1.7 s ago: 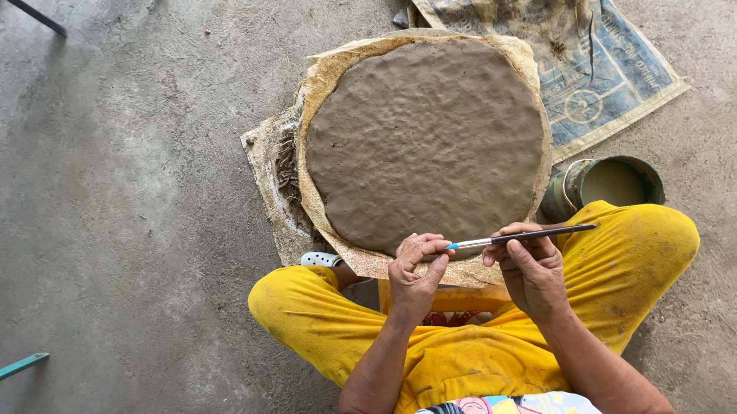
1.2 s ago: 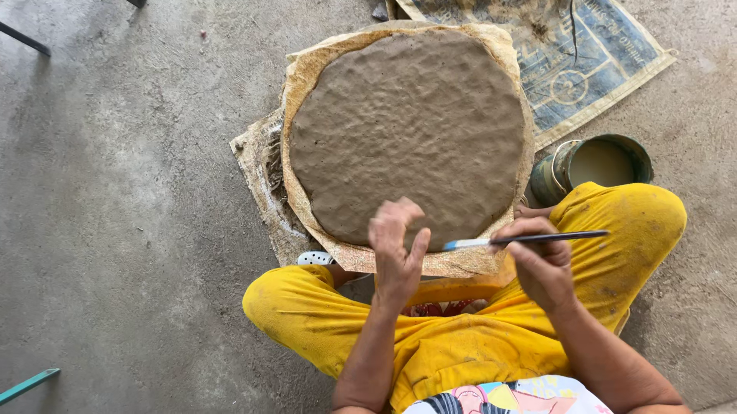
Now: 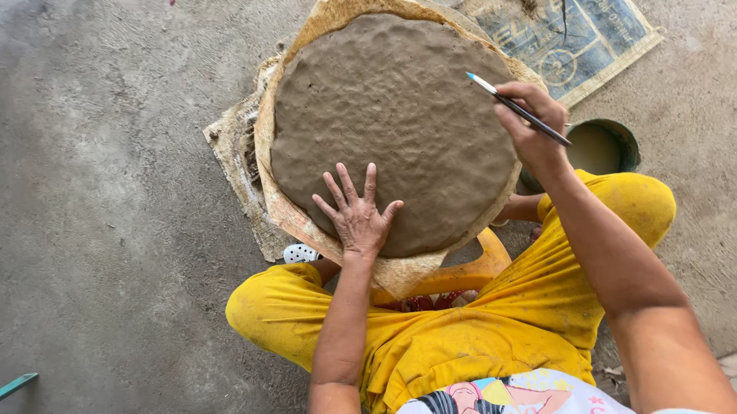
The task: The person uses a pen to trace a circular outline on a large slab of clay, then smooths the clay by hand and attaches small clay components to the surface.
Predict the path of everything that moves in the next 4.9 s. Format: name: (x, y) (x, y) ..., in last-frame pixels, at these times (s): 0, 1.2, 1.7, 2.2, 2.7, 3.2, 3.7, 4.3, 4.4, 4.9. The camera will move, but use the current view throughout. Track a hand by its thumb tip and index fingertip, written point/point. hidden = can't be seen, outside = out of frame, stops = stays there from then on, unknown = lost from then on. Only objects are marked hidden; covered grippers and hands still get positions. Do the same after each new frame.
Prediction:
black pen tool with blue tip: (518, 109) (464, 84) (461, 80) (462, 83) (466, 87) (478, 102) (492, 115) (496, 123) (498, 124) (503, 125)
tan and orange woven sack liner: (397, 275) (376, 271) (374, 272) (371, 271) (374, 271) (379, 272) (393, 271) (422, 268) (425, 270) (461, 261)
left hand: (401, 201)/(371, 164) (387, 204)/(368, 163) (386, 204)/(367, 163) (386, 205)/(368, 163) (386, 205)/(367, 164) (387, 205)/(367, 165) (395, 202)/(371, 165) (405, 201)/(373, 164) (392, 189)/(365, 151) (371, 181)/(347, 148)
right hand: (498, 107)/(500, 91) (447, 83)/(449, 72) (446, 79)/(446, 72) (448, 82)/(448, 73) (453, 87)/(453, 79) (465, 101)/(466, 92) (478, 112)/(480, 102) (484, 121)/(486, 111) (485, 121)/(487, 111) (490, 122)/(492, 112)

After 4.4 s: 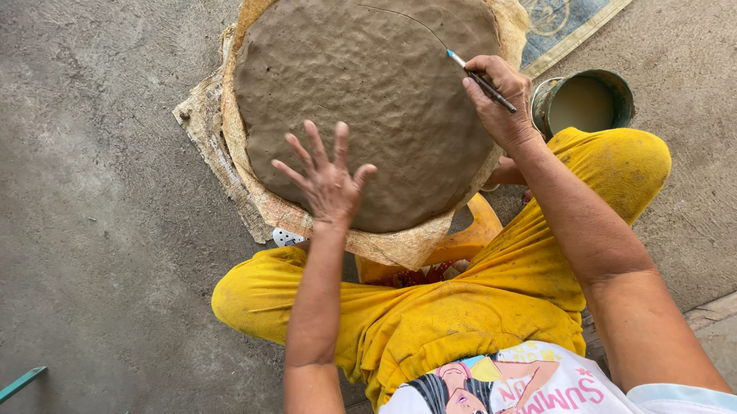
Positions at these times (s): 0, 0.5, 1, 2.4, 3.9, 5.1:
black pen tool with blue tip: (481, 82) (487, 82) (493, 86) (495, 89) (499, 97) (496, 101)
tan and orange woven sack liner: (405, 248) (443, 236) (474, 212) (466, 197) (507, 49) (481, 199)
left hand: (368, 161)/(336, 119) (345, 152)/(316, 115) (357, 159)/(318, 128) (377, 164)/(334, 132) (354, 180)/(309, 150) (327, 180)/(283, 156)
right hand: (466, 79)/(469, 66) (472, 79)/(474, 67) (478, 83)/(480, 71) (482, 87)/(486, 74) (486, 94)/(492, 80) (483, 97)/(489, 84)

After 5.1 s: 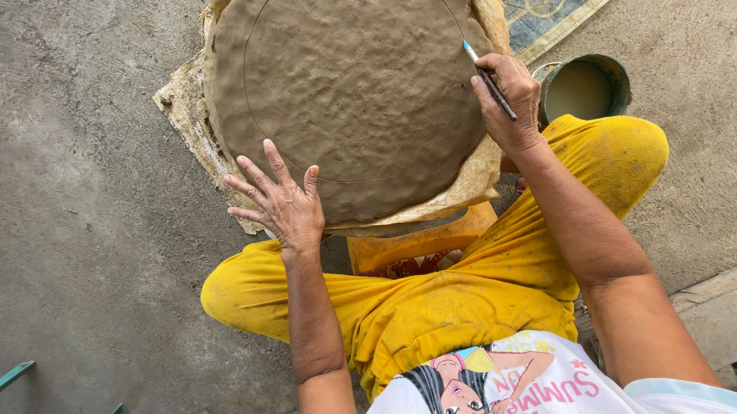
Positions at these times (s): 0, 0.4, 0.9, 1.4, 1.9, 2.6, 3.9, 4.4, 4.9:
black pen tool with blue tip: (489, 80) (487, 83) (484, 85) (480, 87) (476, 92) (475, 97) (477, 101) (480, 98) (523, 74)
tan and orange woven sack liner: (474, 184) (488, 157) (194, 57) (199, 103) (214, 159) (247, 203) (395, 237) (459, 209) (488, 161)
left hand: (316, 167)/(269, 143) (320, 168)/(276, 143) (327, 169)/(288, 143) (332, 170)/(295, 143) (343, 176)/(307, 145) (335, 158)/(301, 118) (357, 160)/(315, 128) (274, 184)/(229, 165) (247, 188)/(214, 174)
right hand: (476, 77)/(482, 62) (473, 79)/(480, 64) (470, 81)/(476, 66) (466, 84)/(472, 71) (463, 89)/(469, 74) (463, 95)/(468, 79) (464, 97)/(469, 84) (470, 96)/(473, 82) (505, 61)/(506, 44)

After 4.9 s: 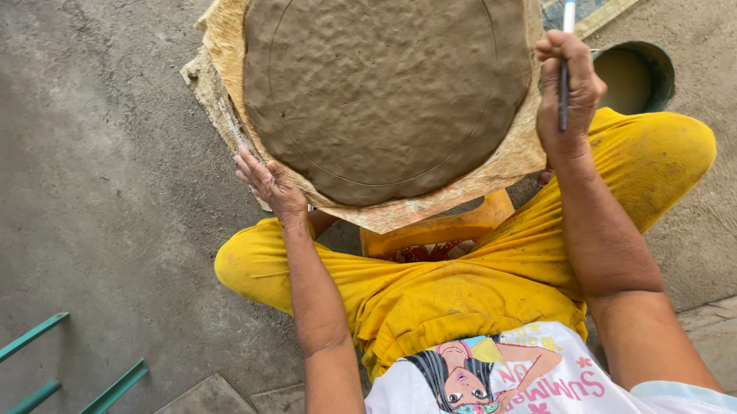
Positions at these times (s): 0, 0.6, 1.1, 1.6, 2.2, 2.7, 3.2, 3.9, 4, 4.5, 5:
black pen tool with blue tip: (565, 67) (597, 58) (591, 45) (584, 59) (586, 68) (588, 72) (598, 70) (252, 202) (250, 196) (294, 171) (294, 170)
large round clay slab: (386, 63) (386, 70) (380, 66) (388, 58) (382, 69) (385, 71) (381, 97) (375, 92) (375, 92) (384, 79) (380, 77)
tan and orange woven sack liner: (518, 155) (547, 83) (536, 54) (550, 57) (544, 76) (548, 73) (542, 93) (523, 98) (523, 98) (540, 58) (537, 49)
left hand: (272, 164)/(240, 148) (263, 165)/(234, 151) (264, 168)/(235, 156) (257, 164)/(215, 164) (288, 166)/(260, 155) (332, 153)/(268, 140) (422, 132)/(373, 83) (202, 186)/(226, 176) (195, 185)/(215, 172) (303, 163)/(285, 162) (301, 168)/(287, 164)
right hand: (548, 52)/(551, 35) (580, 38)/(590, 19) (570, 38)/(586, 17) (561, 46)/(574, 28) (566, 50)/(574, 36) (567, 56)/(578, 38) (561, 79)/(587, 55) (347, 182)/(323, 152) (342, 187)/(318, 145) (305, 104)/(305, 54) (314, 132)/(301, 92)

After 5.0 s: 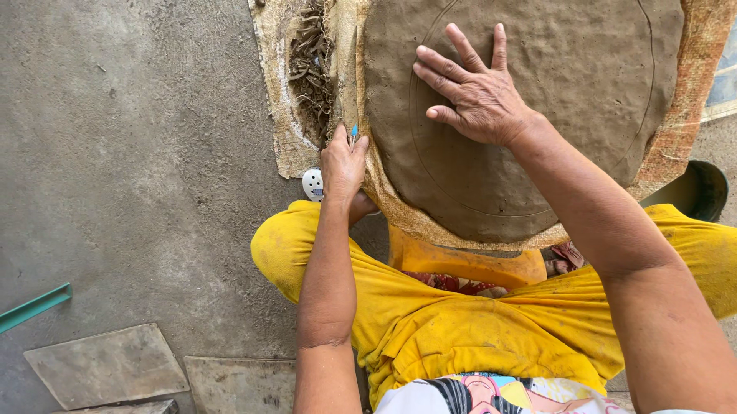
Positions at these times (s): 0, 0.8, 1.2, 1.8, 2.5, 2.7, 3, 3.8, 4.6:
large round clay slab: (518, 86) (520, 87) (525, 84) (526, 91) (528, 83) (532, 81) (526, 91) (524, 100) (540, 85)
tan and orange woven sack liner: (679, 127) (685, 131) (688, 130) (687, 140) (685, 152) (693, 149) (683, 163) (684, 161) (684, 157)
left hand: (365, 139)/(345, 129) (367, 140)/(341, 125) (367, 138)/(339, 122) (366, 140)/(346, 127) (363, 133)/(351, 126) (364, 132)/(352, 121) (362, 139)/(352, 126) (362, 137)/(351, 122) (365, 132)/(350, 113)
right hand: (425, 114)/(419, 63) (456, 141)/(437, 93) (440, 57)/outside (449, 103)/(449, 44) (472, 98)/(501, 26) (463, 122)/(492, 53) (489, 111)/(522, 44) (567, 95)/(596, 29) (486, 110)/(515, 44)

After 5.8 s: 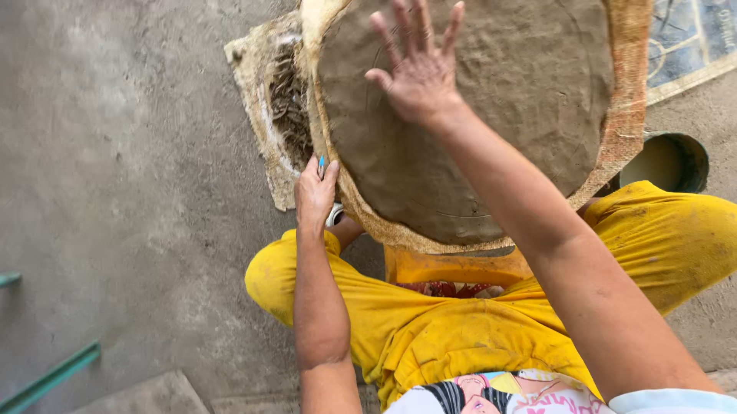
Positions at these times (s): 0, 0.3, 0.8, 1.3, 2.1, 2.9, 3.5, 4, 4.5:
black pen tool with blue tip: (321, 167) (320, 164) (319, 169) (316, 167) (436, 109) (506, 86) (496, 71) (486, 66) (486, 66)
large round clay slab: (464, 99) (463, 94) (464, 101) (458, 100) (457, 85) stops
tan and orange woven sack liner: (625, 132) (626, 126) (623, 131) (613, 132) (608, 111) stops
handful of clay scraps: hidden hidden hidden hidden hidden (284, 121) (236, 155) (374, 231) (608, 278)
left hand: (336, 160)/(327, 151) (335, 160)/(325, 149) (335, 166)/(327, 161) (332, 162)/(323, 155) (247, 119)/(237, 94) (301, 132)/(291, 116) (236, 144)/(236, 143) (382, 220)/(383, 215) (588, 334)/(616, 287)
right hand: (364, 69)/(374, 9) (364, 115)/(371, 60) (429, 113)/(450, 55) (481, 103)/(513, 48) (447, 110)/(427, 92) (499, 113)/(502, 82) (487, 97)/(500, 56) (442, 189)/(405, 185) (618, 245)/(603, 235)

